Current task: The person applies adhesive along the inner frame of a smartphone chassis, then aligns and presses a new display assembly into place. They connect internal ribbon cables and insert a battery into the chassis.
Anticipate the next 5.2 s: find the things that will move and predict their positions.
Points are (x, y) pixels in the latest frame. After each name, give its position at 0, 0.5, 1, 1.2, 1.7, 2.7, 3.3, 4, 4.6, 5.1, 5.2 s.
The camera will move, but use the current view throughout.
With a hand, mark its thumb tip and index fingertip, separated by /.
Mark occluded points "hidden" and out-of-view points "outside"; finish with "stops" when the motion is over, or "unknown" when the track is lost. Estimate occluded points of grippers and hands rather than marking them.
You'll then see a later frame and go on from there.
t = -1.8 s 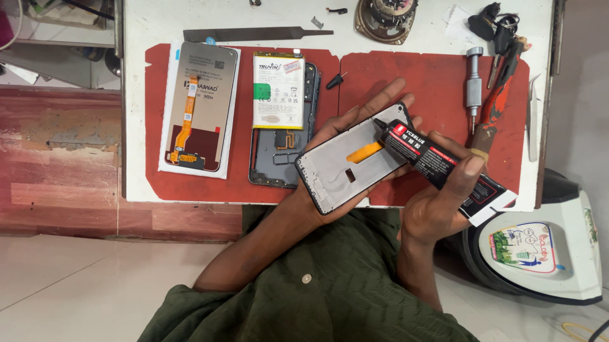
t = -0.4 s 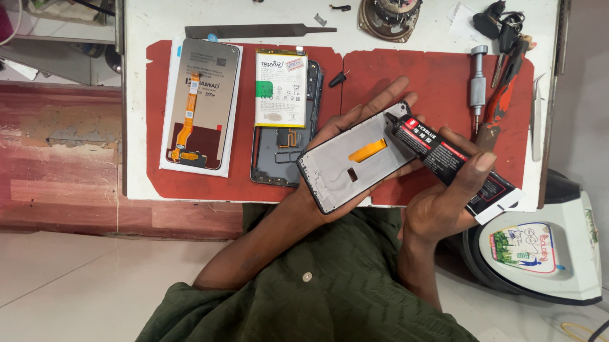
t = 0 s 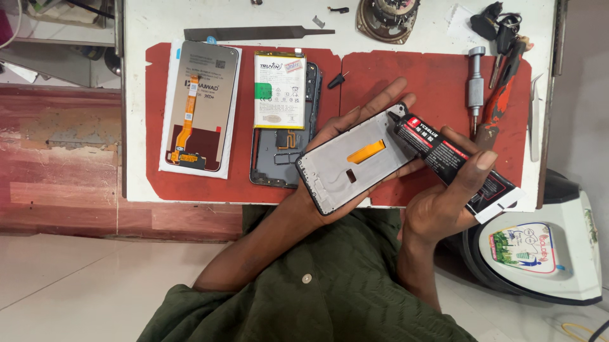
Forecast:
black and red glue tube: (451, 162) (492, 158) (469, 160) (467, 159) (463, 159) (466, 156) (465, 156) (470, 154) stops
right hand: (490, 161)/(458, 139) (544, 161)/(495, 141) (512, 161)/(473, 140) (508, 160)/(465, 140) (502, 159)/(462, 139) (505, 158)/(465, 138) (504, 158)/(465, 136) (508, 157)/(469, 135) (508, 156)/(472, 136) stops

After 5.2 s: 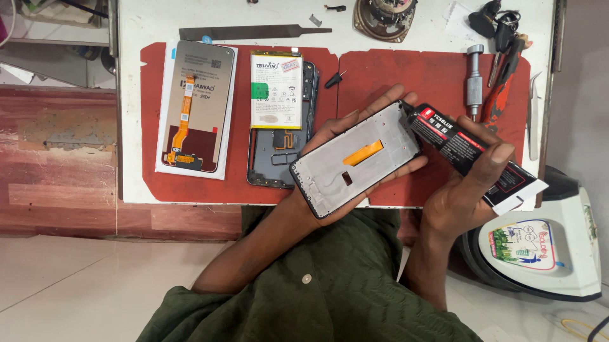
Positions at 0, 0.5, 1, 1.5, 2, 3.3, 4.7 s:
black and red glue tube: (469, 155) (468, 155) (468, 160) (465, 162) (465, 169) (464, 172) (498, 165)
right hand: (507, 154)/(471, 133) (505, 154)/(473, 131) (500, 160)/(471, 136) (493, 162)/(463, 141) (495, 167)/(468, 148) (494, 169)/(470, 150) (558, 176)/(508, 141)

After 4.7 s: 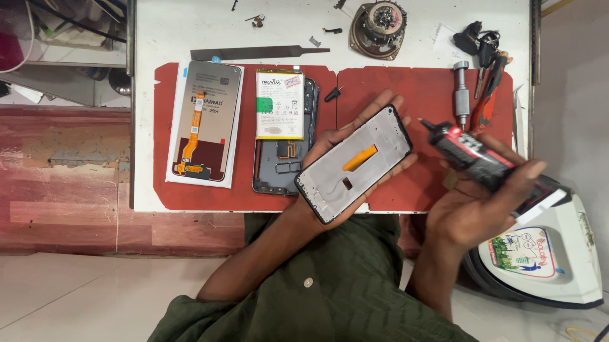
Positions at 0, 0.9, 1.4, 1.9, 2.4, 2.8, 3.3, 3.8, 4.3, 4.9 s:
grey phone chassis frame with black rim: (353, 164) (312, 221) (263, 205) (327, 178) (346, 171) (347, 172) (348, 173) (348, 172) (344, 175) (341, 177)
black and red glue tube: (488, 166) (350, 161) (294, 136) (361, 116) (387, 114) (387, 114) (391, 114) (390, 114) (384, 118) (382, 118)
small black glue cap with pin: (332, 94) (332, 94) (384, 94) (458, 94) (455, 81) (451, 82) (457, 84) (454, 86) (431, 91) (409, 103)
left hand: (355, 123)/(388, 92) (279, 185)/(359, 135) (214, 180)/(310, 84) (322, 146)/(368, 74) (353, 141)/(385, 75) (353, 143)/(385, 77) (359, 144)/(388, 77) (357, 147)/(387, 74) (349, 153)/(384, 73) (346, 153)/(381, 83)
right hand: (542, 174)/(496, 144) (424, 146)/(386, 141) (349, 120)/(344, 109) (454, 98)/(460, 81) (455, 82)/(457, 62) (452, 85)/(454, 66) (461, 84)/(462, 66) (456, 88)/(460, 68) (431, 101)/(430, 83) (440, 85)/(420, 71)

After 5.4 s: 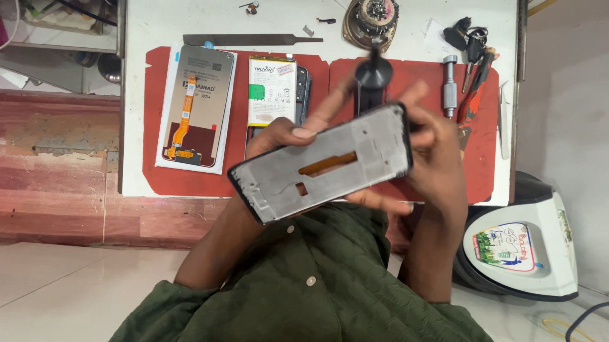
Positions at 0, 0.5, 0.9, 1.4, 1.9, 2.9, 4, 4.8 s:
grey phone chassis frame with black rim: (321, 163) (180, 130) (109, 137) (105, 137) (112, 141) (117, 138) (224, 129) (252, 127)
black and red glue tube: (372, 95) (415, 91) (408, 85) stops
small black glue cap with pin: (375, 52) (417, 34) stops
display panel with orange ribbon cable: (206, 105) (206, 105) (206, 105) (184, 99) (195, 100) (328, 60) (412, 72) (407, 110)
left hand: (296, 137)/(371, 56) (99, 127)/(132, 45) outside/(20, 55) outside/(15, 73) (16, 141)/(39, 86) (31, 149)/(69, 76) (147, 75)/(194, 20) (173, 68)/(228, 19)
right hand: (387, 140)/(387, 119) (409, 119)/(431, 102) (364, 134)/(391, 108) (200, 66)/(191, 27) (218, 42)/(209, 21) (379, 58)/(392, 43) (454, 101)/(410, 65) (424, 160)/(384, 103)

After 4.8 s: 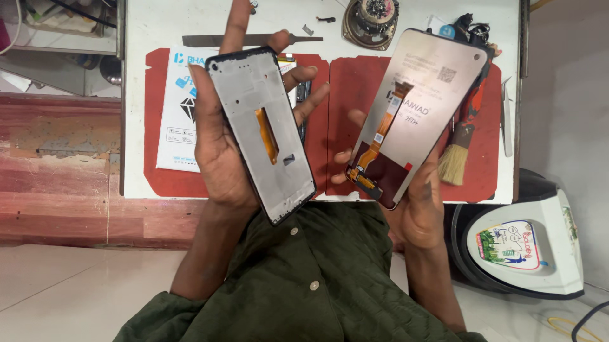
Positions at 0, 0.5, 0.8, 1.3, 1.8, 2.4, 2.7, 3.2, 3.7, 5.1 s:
grey phone chassis frame with black rim: (261, 134) (264, 135) (265, 134) (275, 126) (282, 125) (278, 123) (284, 122) (293, 115) (299, 116) (302, 112)
display panel with orange ribbon cable: (417, 116) (400, 124) (390, 129) (426, 132) (474, 137) (457, 133) (434, 133) (406, 134) (354, 153) (387, 142)
left hand: (184, 77)/(237, 27) (196, 79)/(252, 36) (196, 79)/(253, 37) (223, 88)/(262, 28) (238, 95)/(271, 22) (222, 91)/(264, 31) (226, 92)/(268, 31) (233, 83)/(295, 37) (254, 88)/(303, 40) (247, 82)/(305, 43)
right hand: (434, 165)/(392, 108) (404, 182)/(393, 113) (392, 184)/(386, 115) (376, 200)/(429, 130) (399, 205)/(484, 129) (399, 210)/(459, 130) (388, 210)/(437, 134) (384, 213)/(424, 118) (350, 224)/(394, 118) (360, 215)/(417, 112)

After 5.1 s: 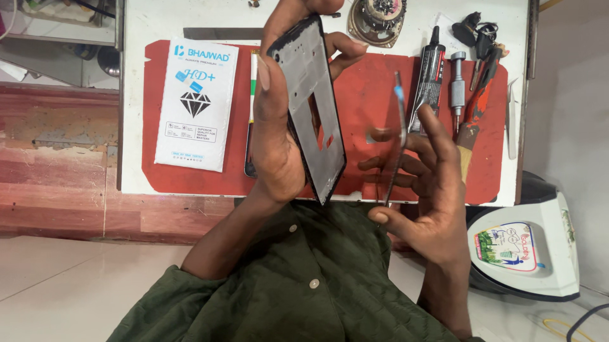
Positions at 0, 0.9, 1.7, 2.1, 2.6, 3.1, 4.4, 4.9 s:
grey phone chassis frame with black rim: (309, 109) (336, 119) (361, 128) (352, 129) (345, 131) (341, 132) (303, 122) (306, 122)
display panel with orange ribbon cable: (395, 141) (384, 141) (388, 128) (367, 124) (361, 125) (356, 127) (331, 120) (332, 123)
left hand: (254, 78)/(314, 37) (317, 109)/(340, 28) (398, 139)/(366, 52) (386, 147)/(358, 41) (379, 144)/(347, 38) (368, 154)/(340, 32) (336, 141)/(322, 43) (342, 144)/(325, 47)
right hand: (366, 214)/(425, 110) (367, 216)/(423, 103) (371, 204)/(431, 91) (364, 203)/(414, 80) (360, 205)/(399, 81) (360, 204)/(393, 88) (346, 207)/(376, 91) (345, 209)/(370, 95)

